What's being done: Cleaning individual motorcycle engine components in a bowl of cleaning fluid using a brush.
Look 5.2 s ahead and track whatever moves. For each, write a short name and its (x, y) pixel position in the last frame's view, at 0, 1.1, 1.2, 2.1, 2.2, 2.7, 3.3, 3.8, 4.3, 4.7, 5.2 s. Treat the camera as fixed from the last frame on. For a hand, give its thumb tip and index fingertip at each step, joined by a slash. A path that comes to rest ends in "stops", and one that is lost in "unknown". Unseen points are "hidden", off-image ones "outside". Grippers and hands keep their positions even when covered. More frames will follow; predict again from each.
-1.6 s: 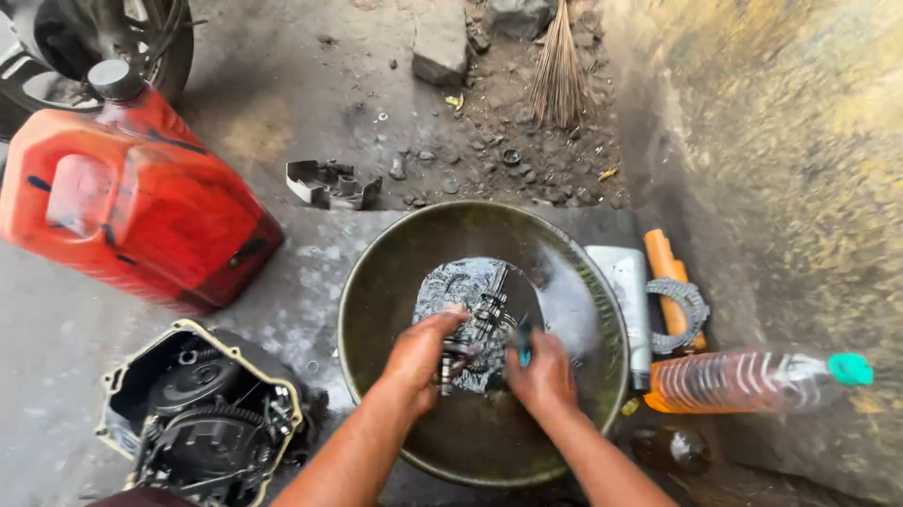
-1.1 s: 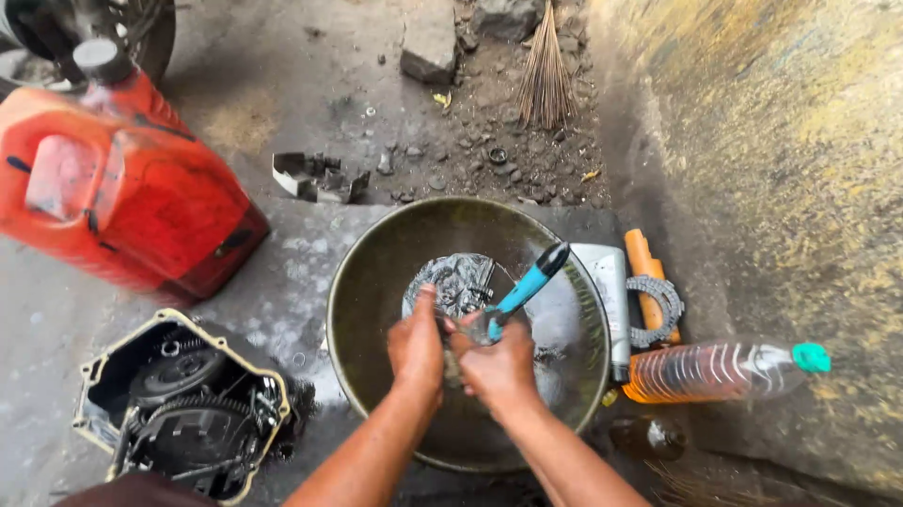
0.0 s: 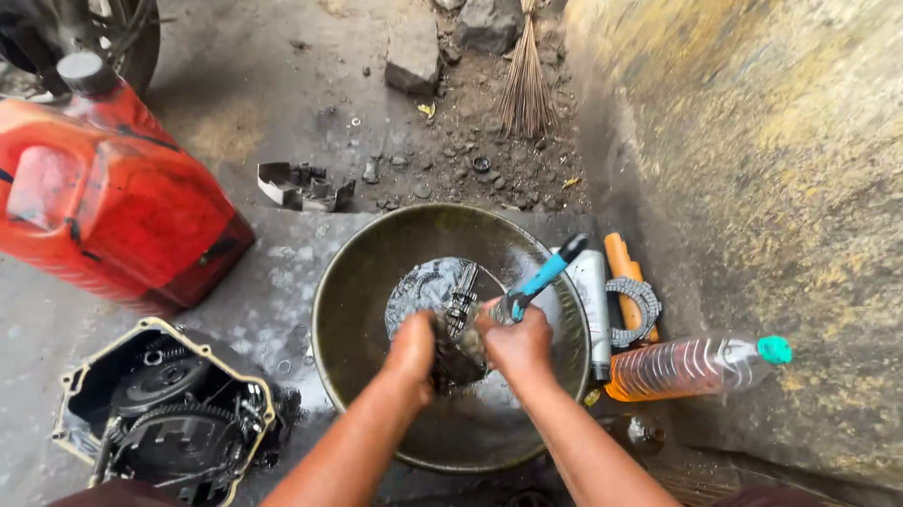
metal gear shaft: (446, 352) (451, 335) (467, 336) (432, 348) (429, 350) (451, 340) (441, 339) (437, 343) (449, 367) (442, 349) (431, 367)
blue-handled paintbrush: (514, 306) (517, 324) (521, 323) (495, 348) (496, 329) (508, 308) (499, 329) (522, 308) (519, 316) (514, 318) (491, 304)
left hand: (433, 312)/(452, 325) (439, 308)/(436, 324) (447, 313)/(442, 328) (424, 298)/(443, 319) (427, 301)/(447, 327) (431, 308)/(431, 325) (430, 315)/(436, 327) (418, 294)/(434, 318) (464, 299)/(469, 323) (442, 297)/(443, 321) (445, 311)/(456, 332)
right hand: (488, 314)/(492, 306) (468, 339)/(472, 335) (473, 337)/(474, 333) (485, 341)/(497, 331) (483, 339)/(490, 335) (465, 328)/(471, 335) (470, 335)/(472, 334) (471, 325)/(473, 328) (484, 321)/(492, 324) (479, 331)/(485, 345) (462, 314)/(475, 305)

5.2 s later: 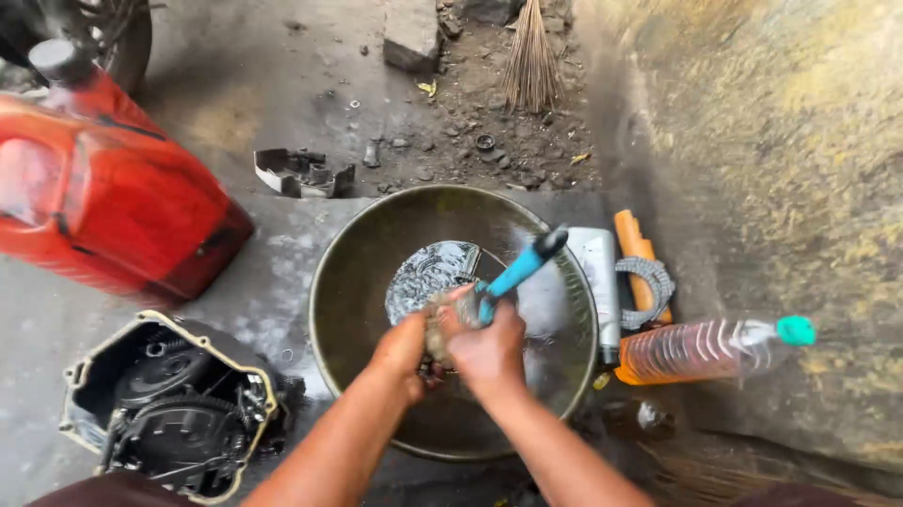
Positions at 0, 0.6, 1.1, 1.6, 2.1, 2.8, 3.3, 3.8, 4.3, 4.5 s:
metal gear shaft: (430, 363) (443, 355) (449, 335) (444, 323) (438, 340) (425, 338) (417, 323) (419, 331) (448, 342) (438, 350)
blue-handled paintbrush: (490, 297) (502, 306) (518, 315) (503, 304) (499, 310) (507, 307) (482, 313) (506, 321) (511, 308) (514, 304)
left hand: (443, 305)/(455, 326) (443, 296)/(452, 319) (433, 284)/(446, 307) (418, 289)/(446, 298) (423, 303)/(442, 312) (407, 289)/(416, 303) (426, 302)/(430, 314) (401, 302)/(406, 306) (410, 294)/(420, 307) (419, 299)/(428, 319)
right hand: (459, 309)/(473, 298) (468, 319)/(476, 309) (487, 310)/(504, 302) (460, 317)/(468, 311) (435, 326)/(447, 322) (467, 316)/(478, 331) (459, 325)/(459, 326) (477, 324)/(478, 328) (456, 307)/(453, 311) (483, 313)/(486, 310)

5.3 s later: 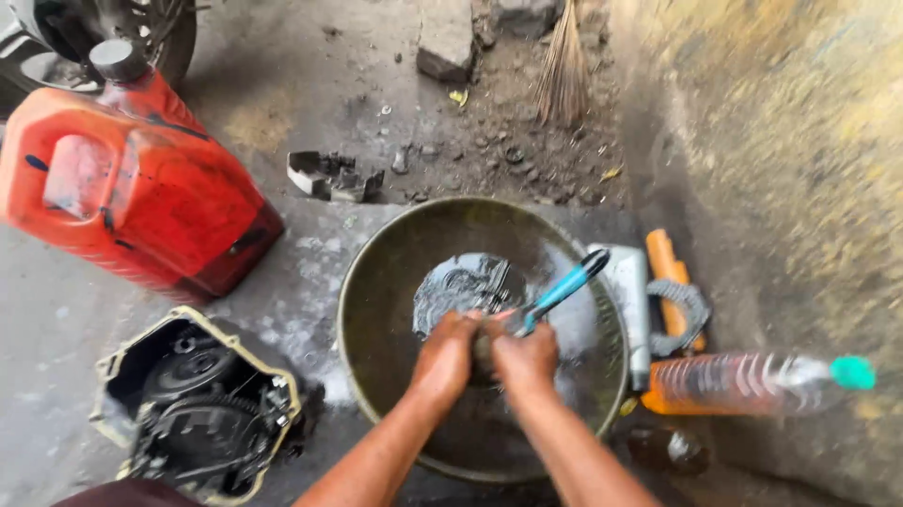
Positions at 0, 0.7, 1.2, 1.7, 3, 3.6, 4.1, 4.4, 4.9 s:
metal gear shaft: (478, 345) (472, 350) (473, 351) (453, 347) (478, 350) (464, 374) (437, 345) (459, 358) (454, 359)
blue-handled paintbrush: (532, 314) (532, 320) (536, 313) (546, 318) (534, 315) (522, 326) (519, 323) (497, 336) (525, 352)
left hand: (462, 309)/(464, 329) (457, 307)/(476, 325) (448, 312)/(455, 327) (450, 296)/(465, 328) (458, 308)/(469, 344) (454, 338)/(471, 351) (441, 307)/(452, 324) (458, 332)/(466, 347) (460, 324)/(465, 338)
right hand: (482, 320)/(488, 321) (490, 325)/(488, 321) (485, 329)/(489, 319) (510, 338)/(512, 337) (483, 323)/(492, 324) (472, 334)/(473, 313) (503, 340)/(498, 319) (485, 334)/(476, 306) (514, 349)/(512, 324)

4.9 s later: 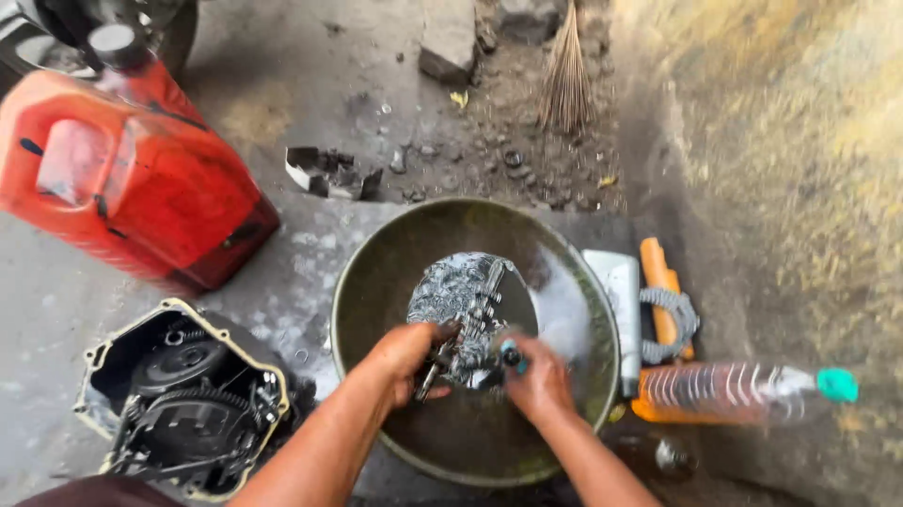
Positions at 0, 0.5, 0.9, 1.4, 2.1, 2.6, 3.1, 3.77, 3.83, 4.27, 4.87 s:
metal gear shaft: (440, 358) (442, 365) (434, 367) (432, 346) (434, 347) (459, 345) (459, 351) (484, 355) (465, 345) (464, 305) (440, 290)
blue-handled paintbrush: (511, 353) (499, 338) (490, 338) (480, 334) (478, 336) (531, 316) (518, 316) (544, 312) (538, 313) (463, 319) (463, 319)
small dark brown bottle: (655, 456) (655, 456) (655, 456) (655, 456) (655, 456) (655, 456) (655, 456) (655, 456) (655, 456) (651, 448) (684, 384)
left hand: (448, 323)/(451, 337) (433, 331)/(450, 344) (435, 324)/(453, 341) (436, 307)/(452, 318) (444, 300)/(454, 321) (459, 311)/(467, 319) (442, 303)/(457, 313) (475, 328)/(479, 324) (456, 317)/(460, 315) (454, 275)/(487, 298) (439, 252)/(449, 266)
right hand: (500, 350)/(499, 325) (461, 346)/(458, 326) (464, 351)/(459, 332) (453, 341)/(452, 319) (460, 350)/(458, 332) (487, 336)/(491, 327) (486, 318)/(495, 311) (501, 314)/(500, 310) (499, 321)/(503, 316) (662, 437)/(644, 384) (690, 400)/(717, 367)

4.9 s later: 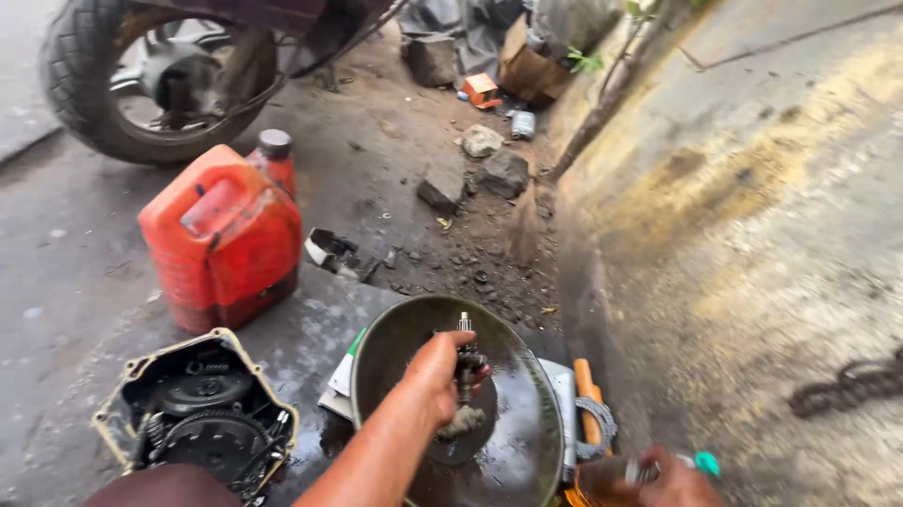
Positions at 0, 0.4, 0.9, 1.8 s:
metal gear shaft: (466, 361) (469, 395) (461, 401) (462, 420)
small dark brown bottle: (615, 479) (747, 407) outside outside
left hand: (471, 333)/(474, 344) (479, 343)/(481, 373) (485, 358)/(481, 374) (486, 403)/(477, 414)
right hand: (621, 487)/(639, 463) (765, 433)/(797, 390) outside outside/(490, 467)

